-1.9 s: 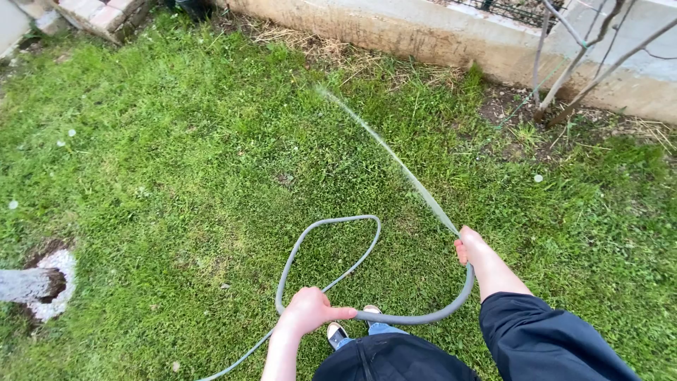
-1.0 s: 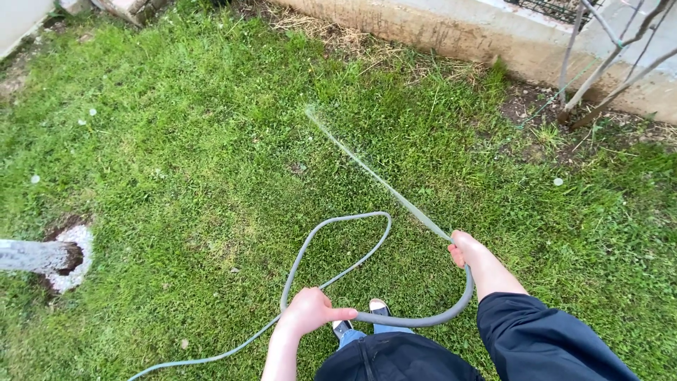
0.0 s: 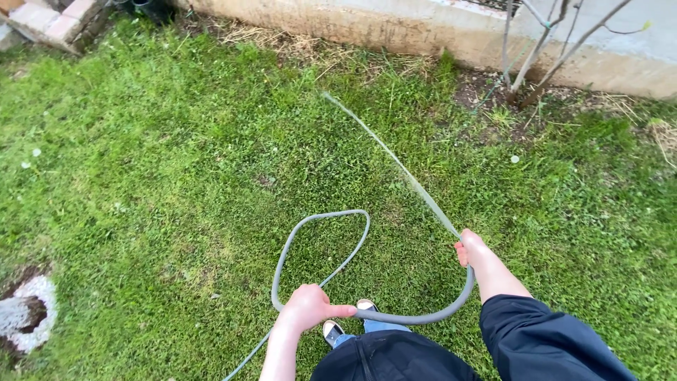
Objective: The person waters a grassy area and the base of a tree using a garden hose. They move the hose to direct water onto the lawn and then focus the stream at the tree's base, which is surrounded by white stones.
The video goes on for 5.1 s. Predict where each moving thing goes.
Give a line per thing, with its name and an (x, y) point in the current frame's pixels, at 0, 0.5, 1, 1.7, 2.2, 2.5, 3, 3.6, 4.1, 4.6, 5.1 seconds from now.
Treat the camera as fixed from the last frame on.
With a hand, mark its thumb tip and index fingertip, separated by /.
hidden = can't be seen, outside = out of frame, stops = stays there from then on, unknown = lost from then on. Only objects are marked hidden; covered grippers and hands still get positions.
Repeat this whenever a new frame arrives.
grey garden hose: (391, 319) (392, 317) (379, 319) (387, 321) (398, 326) (404, 328) (402, 330) (375, 324) (373, 317) (403, 332) (412, 370)
left hand: (357, 312)/(320, 313) (358, 309)/(322, 312) (344, 315)/(306, 318) (353, 313)/(317, 315) (369, 314)/(329, 309) (378, 315)/(338, 306) (377, 318)/(336, 306) (342, 314)/(299, 313) (337, 307)/(297, 310) (376, 318)/(336, 312) (387, 368)/(346, 361)
right hand: (465, 233)/(458, 244) (463, 232)/(459, 243) (436, 231)/(435, 243) (455, 239)/(453, 248) (482, 252)/(475, 261) (496, 261)/(488, 271) (491, 263)/(482, 272) (442, 246)/(438, 256) (430, 237)/(429, 248) (484, 264)/(479, 274) (503, 293)/(493, 305)

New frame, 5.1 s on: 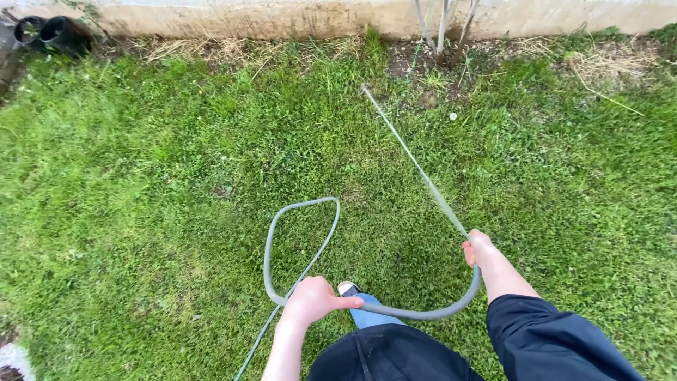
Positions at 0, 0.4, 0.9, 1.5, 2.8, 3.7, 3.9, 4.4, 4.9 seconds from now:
grey garden hose: (397, 312) (381, 352) outside outside (458, 366) (450, 366) (449, 370) outside outside
left hand: (365, 304)/(324, 304) (348, 352)/(301, 351) outside outside (437, 359)/(401, 359) (429, 359)/(390, 352) (428, 361)/(387, 351) (424, 371)/(386, 356) (414, 370)/(374, 354)
right hand: (472, 232)/(465, 244) (457, 261)/(452, 272) (454, 284)/(447, 297) (511, 305)/(503, 317) (557, 277)/(544, 287) (556, 283)/(541, 294) (569, 301)/(549, 308) (592, 335)/(567, 340) (570, 336)/(554, 341)

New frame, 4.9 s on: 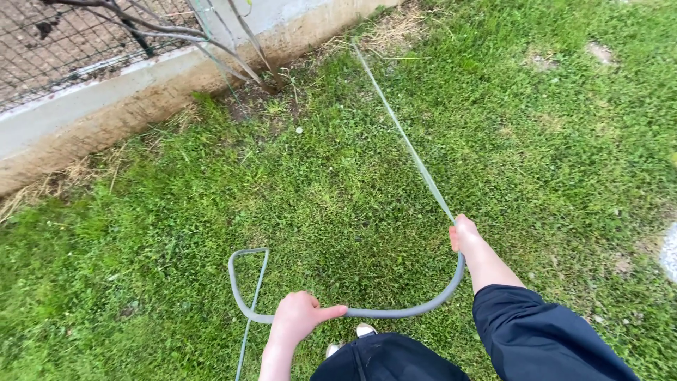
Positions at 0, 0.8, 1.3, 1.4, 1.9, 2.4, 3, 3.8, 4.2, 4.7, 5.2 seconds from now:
grey garden hose: (383, 313) (370, 320) (370, 323) (369, 326) (365, 330) (359, 332) (359, 339) (348, 340) (355, 326) (384, 294) (378, 275)
left hand: (348, 308)/(310, 316) (332, 316)/(298, 324) (330, 315)/(292, 320) (329, 317)/(289, 318) (327, 318)/(290, 321) (321, 320)/(285, 324) (320, 323)/(282, 322) (312, 325)/(275, 324) (319, 311)/(280, 307) (351, 279)/(312, 278) (345, 259)/(309, 261)
right hand: (460, 219)/(452, 229) (447, 223)/(440, 233) (470, 233)/(459, 243) (473, 238)/(462, 248) (469, 245)/(457, 255) (453, 248)/(443, 257) (470, 265)/(458, 274) (451, 259)/(440, 268) (463, 245)/(453, 256) (491, 214)/(479, 224) (467, 196)/(457, 206)

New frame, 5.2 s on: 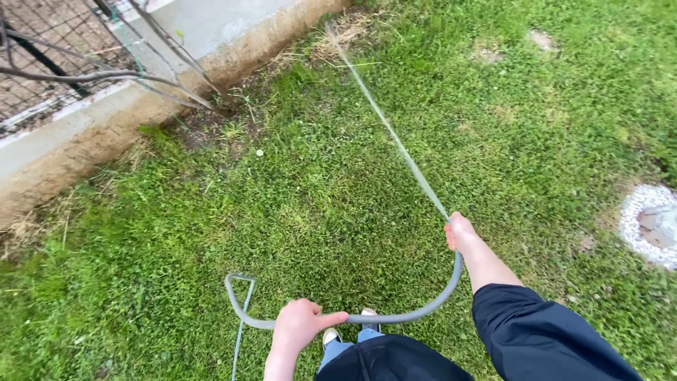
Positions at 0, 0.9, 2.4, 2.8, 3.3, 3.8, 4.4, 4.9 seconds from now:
grey garden hose: (383, 319) (360, 319) (358, 321) (361, 317) (370, 306) (364, 309) (358, 318) (363, 309)
left hand: (348, 315)/(312, 325) (324, 314)/(283, 321) (323, 307)/(285, 307) (326, 300)/(287, 299) (335, 291)/(300, 290) (330, 295)/(292, 292) (326, 302)/(288, 296) (330, 291)/(295, 286)
right hand: (454, 216)/(447, 227) (434, 216)/(431, 227) (456, 237)/(444, 250) (467, 240)/(457, 249) (488, 235)/(472, 242) (472, 234)/(461, 242) (459, 243)/(449, 254) (476, 241)/(468, 248)

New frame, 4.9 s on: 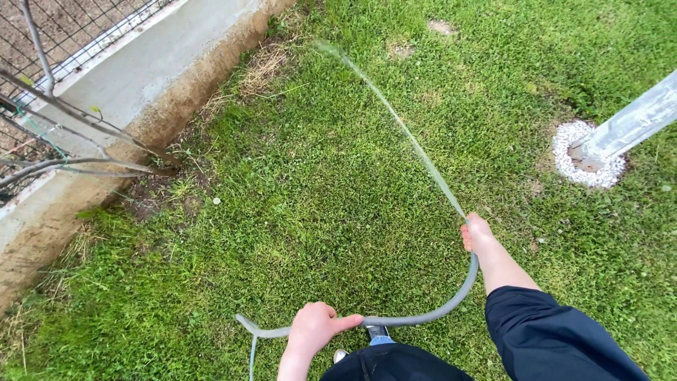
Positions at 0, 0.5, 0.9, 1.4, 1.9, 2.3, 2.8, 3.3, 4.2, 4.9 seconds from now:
grey garden hose: (398, 322) (403, 313) (396, 316) (380, 327) (386, 321) (382, 313) (374, 308) (374, 306) (378, 302) (370, 306)
left hand: (364, 318)/(330, 327) (369, 308)/(332, 316) (363, 311)/(327, 322) (348, 326)/(313, 342) (354, 320)/(319, 336) (348, 311)/(308, 319) (338, 305)/(301, 316) (339, 303)/(301, 315) (342, 301)/(307, 312) (335, 304)/(297, 314)
right hand: (470, 217)/(465, 227) (482, 213)/(472, 223) (454, 209)/(447, 223) (412, 218)/(413, 231) (434, 210)/(432, 223) (456, 205)/(447, 218) (467, 204)/(455, 215) (466, 202)/(455, 211) (473, 196)/(460, 207) (454, 202)/(444, 214)

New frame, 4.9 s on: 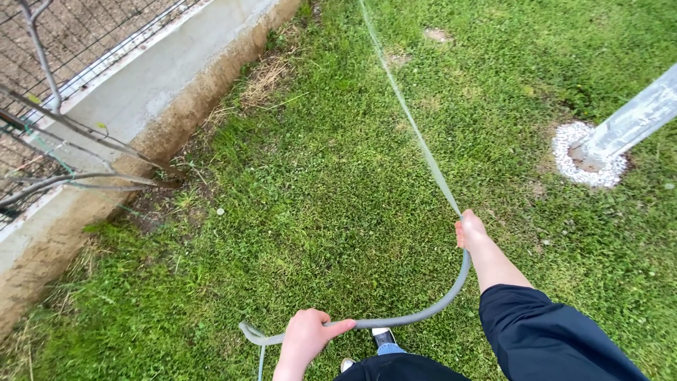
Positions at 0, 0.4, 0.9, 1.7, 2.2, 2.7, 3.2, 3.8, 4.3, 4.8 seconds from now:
grey garden hose: (389, 322) (373, 319) (387, 313) (392, 307) (382, 317) (392, 313) (402, 314) (384, 315) (394, 311) (406, 312)
left hand: (355, 322)/(318, 333) (339, 321)/(302, 333) (353, 313)/(317, 323) (359, 302)/(321, 311) (347, 313)/(311, 324) (357, 306)/(320, 313) (367, 303)/(332, 309) (350, 308)/(317, 318) (358, 303)/(322, 309) (371, 302)/(335, 305)
right hand: (468, 212)/(458, 225) (444, 209)/(435, 220) (475, 210)/(461, 221) (478, 213)/(468, 222) (449, 215)/(441, 227) (475, 217)/(464, 228) (498, 230)/(485, 240) (460, 220)/(450, 231) (487, 222)/(474, 233) (509, 234)/(495, 241)

